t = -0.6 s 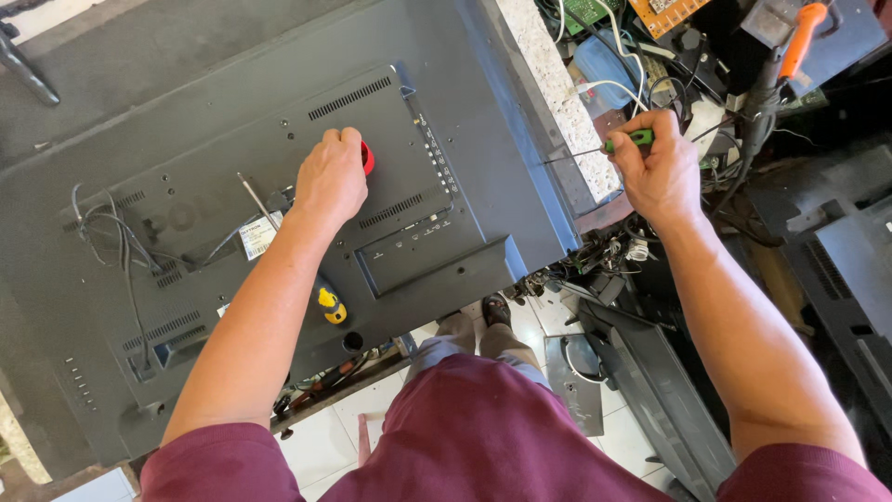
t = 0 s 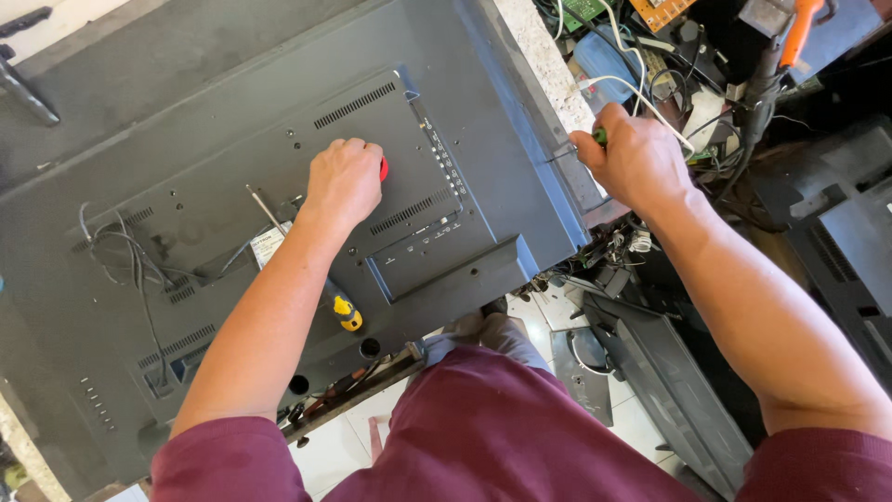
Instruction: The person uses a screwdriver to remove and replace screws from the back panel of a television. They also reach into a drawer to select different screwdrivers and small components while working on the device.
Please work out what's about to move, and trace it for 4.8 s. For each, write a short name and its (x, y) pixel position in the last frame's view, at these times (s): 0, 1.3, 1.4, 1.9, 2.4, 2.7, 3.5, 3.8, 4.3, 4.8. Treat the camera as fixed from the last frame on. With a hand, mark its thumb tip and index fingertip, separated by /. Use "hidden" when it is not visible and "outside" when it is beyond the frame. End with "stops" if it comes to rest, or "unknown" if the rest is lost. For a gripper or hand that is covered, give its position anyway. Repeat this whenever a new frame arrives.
green-handled screwdriver: (598, 138) hidden hidden hidden (601, 124) (657, 42) (555, 54) (550, 59) (560, 71) (558, 63)
left hand: (366, 170)/(370, 172) (580, 145)/(578, 142) (577, 149)/(570, 138) (557, 159)/(563, 155) (563, 161)/(557, 158) (546, 153)/(547, 165) (522, 97)/(528, 100) (520, 100)/(514, 109) (409, 109)/(413, 102) (345, 159)/(351, 162)
right hand: (576, 140)/(608, 135) (577, 127)/(606, 119) (576, 121)/(587, 105) (564, 141)/(589, 129) (586, 134)/(593, 112) (643, 49)/(674, 23) (541, 62)/(556, 38) (521, 74)/(565, 48) (554, 79)/(572, 76) (565, 71)/(565, 73)

